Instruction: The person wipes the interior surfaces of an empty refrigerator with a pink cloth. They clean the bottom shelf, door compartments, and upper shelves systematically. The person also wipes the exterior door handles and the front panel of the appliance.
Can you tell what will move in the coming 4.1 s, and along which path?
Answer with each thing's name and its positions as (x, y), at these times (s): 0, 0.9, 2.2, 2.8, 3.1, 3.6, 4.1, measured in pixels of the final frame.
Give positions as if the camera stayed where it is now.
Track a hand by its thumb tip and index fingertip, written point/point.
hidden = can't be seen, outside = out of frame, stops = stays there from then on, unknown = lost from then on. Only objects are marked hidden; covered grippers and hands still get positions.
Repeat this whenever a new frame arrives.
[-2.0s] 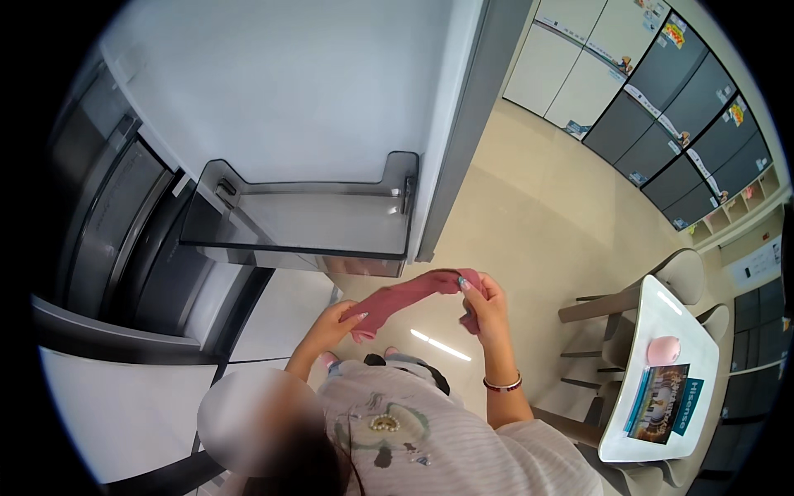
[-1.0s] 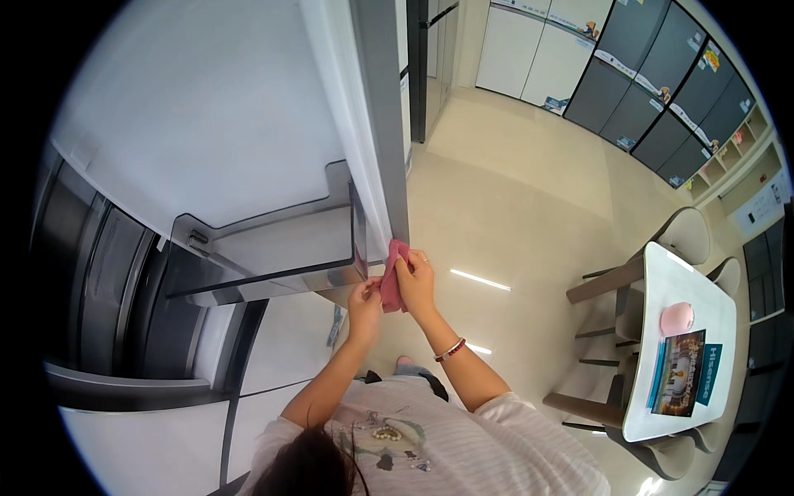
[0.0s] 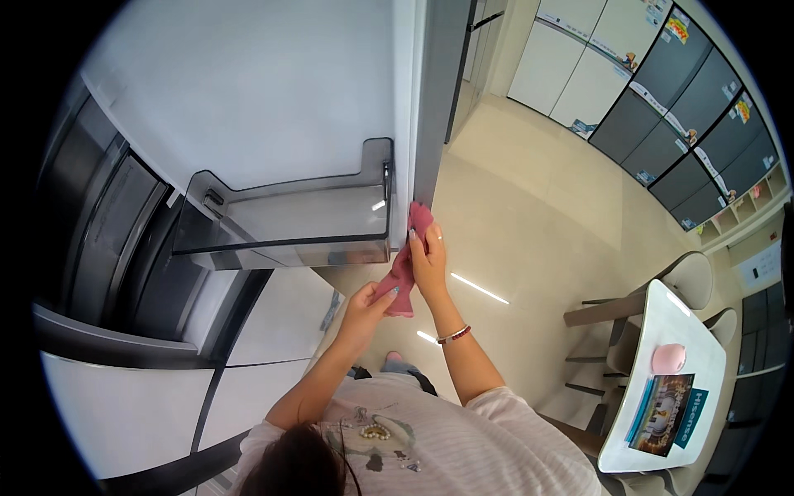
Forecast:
pink cloth: (406, 260) (366, 285) (340, 251) (375, 251) (325, 256) (268, 278) (244, 269)
left hand: (393, 290)/(395, 288) (352, 295)/(357, 295) (324, 252)/(317, 248) (353, 260)/(349, 253) (307, 262)/(304, 256) (253, 284)/(243, 277) (218, 274)/(203, 266)
right hand: (413, 235)/(416, 230) (380, 267)/(390, 251) (354, 260)/(358, 246) (382, 262)/(394, 247) (331, 269)/(334, 252) (286, 274)/(287, 274) (264, 301)/(263, 284)

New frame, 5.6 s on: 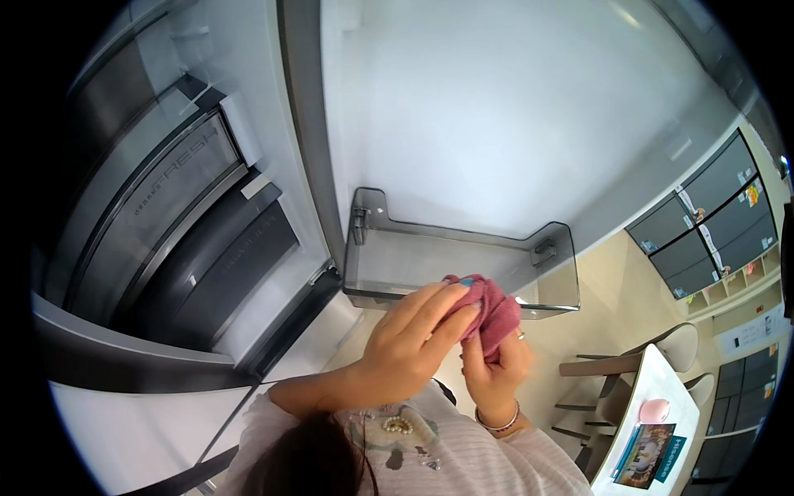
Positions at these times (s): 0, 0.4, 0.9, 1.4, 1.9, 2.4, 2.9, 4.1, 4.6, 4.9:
pink cloth: (489, 310) (390, 300) (363, 262) (355, 237) (349, 251) (392, 346) (580, 346) (557, 292) (548, 337) (544, 328)
left hand: (453, 332)/(470, 304) (362, 315)/(369, 289) (342, 274)/(345, 243) (367, 283)/(342, 234) (355, 287)/(334, 242) (392, 374)/(377, 332) (502, 396)/(506, 385) (535, 364)/(536, 356) (526, 353)/(524, 350) (519, 350)/(516, 347)
right hand: (468, 328)/(478, 321) (380, 325)/(395, 337) (356, 277)/(378, 276) (364, 211)/(385, 225) (360, 233)/(375, 242) (408, 331)/(417, 326) (627, 351)/(617, 332) (556, 282)/(568, 286) (552, 357)/(563, 351) (543, 333)/(553, 332)

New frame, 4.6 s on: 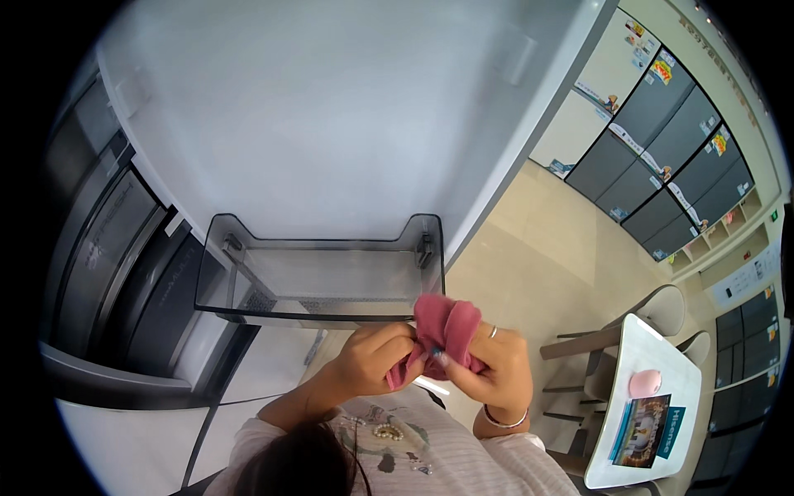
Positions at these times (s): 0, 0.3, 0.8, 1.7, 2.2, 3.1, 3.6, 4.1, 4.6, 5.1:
pink cloth: (438, 335) (432, 325) (423, 328) (280, 322) (239, 316) (242, 157) (249, 169) (250, 192) (251, 204) (251, 170)
left hand: (422, 354)/(412, 351) (413, 351)/(402, 349) (390, 351)/(379, 348) (266, 354)/(252, 348) (227, 350)/(217, 344) (215, 211)/(208, 194) (222, 232)/(220, 216) (222, 239)/(225, 220) (226, 248)/(228, 229) (225, 253)/(232, 229)
right hand: (441, 358)/(454, 351) (428, 332)/(440, 329) (423, 323)/(432, 318) (269, 323)/(271, 330) (242, 322)/(231, 318) (267, 192)/(250, 176) (280, 210)/(267, 183) (290, 228)/(276, 205) (287, 239)/(275, 215) (273, 208)/(263, 182)

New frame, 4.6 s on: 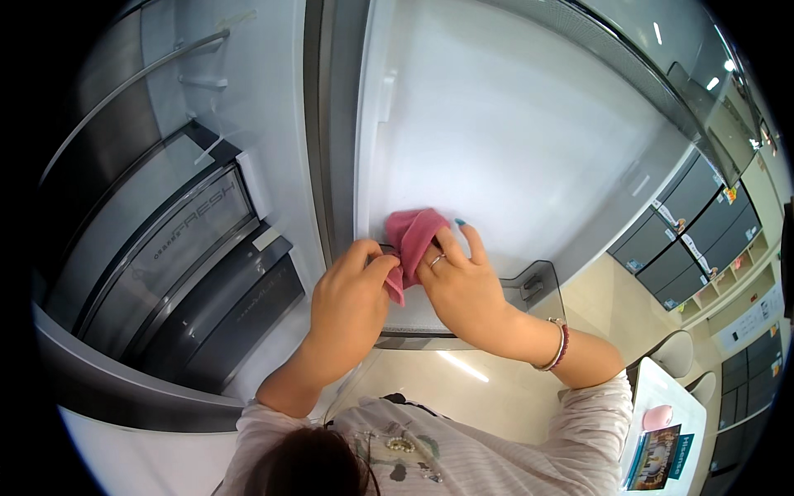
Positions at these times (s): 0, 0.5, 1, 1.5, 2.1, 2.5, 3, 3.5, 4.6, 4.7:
pink cloth: (411, 242) (423, 212) (444, 195) (467, 196) (449, 200) (443, 205) (443, 213) (439, 222) stops
left hand: (384, 279)/(393, 262) (382, 283)/(396, 262) (392, 273)/(411, 245) (389, 274)/(405, 250) (382, 274)/(401, 221) (382, 283)/(400, 226) (387, 294)/(404, 237) (393, 298)/(401, 243) stops
right hand: (435, 278)/(425, 255) (439, 250)/(432, 226) (475, 228)/(453, 203) (488, 223)/(478, 209) (480, 225)/(470, 219) (469, 237)/(462, 227) (473, 241)/(462, 224) (471, 258)/(456, 238) stops

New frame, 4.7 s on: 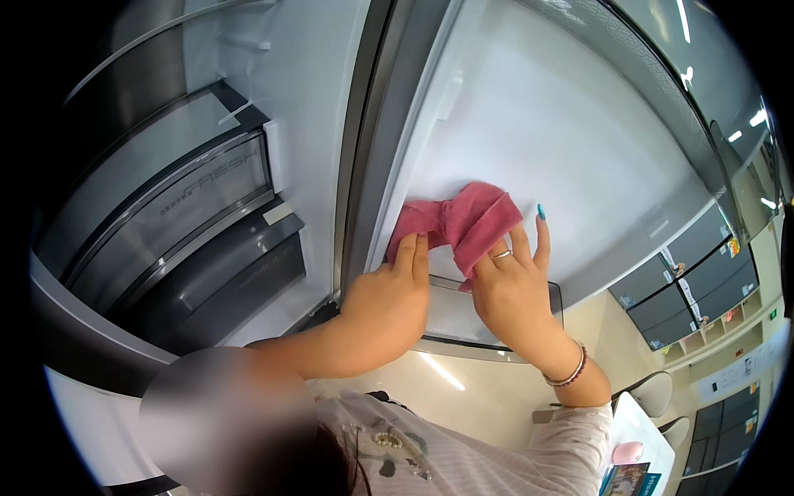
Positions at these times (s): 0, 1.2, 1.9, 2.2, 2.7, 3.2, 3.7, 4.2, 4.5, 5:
pink cloth: (459, 223) (473, 222) (453, 215) (435, 236) (446, 222) (445, 216) (456, 226) (439, 230) (441, 213) (449, 181)
left hand: (409, 295)/(419, 238) (423, 301)/(434, 243) (416, 297)/(419, 240) (416, 290)/(407, 263) (426, 289)/(412, 262) (436, 283)/(419, 264) (438, 281)/(424, 257) (436, 291)/(417, 251) (432, 287)/(415, 248) (446, 260)/(435, 204)
right hand: (483, 272)/(474, 246) (492, 273)/(483, 242) (481, 258)/(465, 232) (472, 265)/(455, 246) (482, 256)/(465, 231) (465, 257)/(447, 229) (487, 263)/(471, 240) (468, 263)/(452, 242) (467, 253)/(453, 228) (480, 218)/(471, 194)

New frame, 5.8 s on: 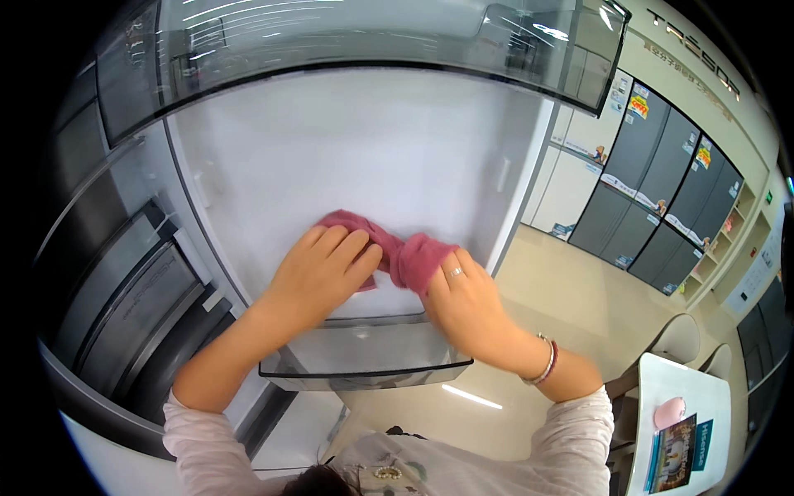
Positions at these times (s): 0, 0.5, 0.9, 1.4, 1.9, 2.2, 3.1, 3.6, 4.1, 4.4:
pink cloth: (391, 252) (326, 433) (269, 461) (264, 436) (217, 396) (221, 385) (225, 408) (220, 413) (202, 384) (218, 400)
left hand: (354, 275)/(371, 251) (309, 435)/(299, 443) (251, 469)/(248, 460) (257, 472)/(250, 464) (229, 437)/(221, 430) (230, 444)/(225, 441) (230, 453)/(223, 447) (265, 471)/(268, 470) (237, 490)/(237, 481) (236, 491)/(233, 481)
right hand: (433, 295)/(423, 266) (356, 451)/(339, 431) (305, 473)/(289, 465) (273, 419)/(274, 420) (223, 411)/(212, 384) (225, 396)/(216, 381) (225, 406)/(223, 406) (221, 416)/(220, 418) (205, 384)/(200, 376) (216, 398)/(210, 393)

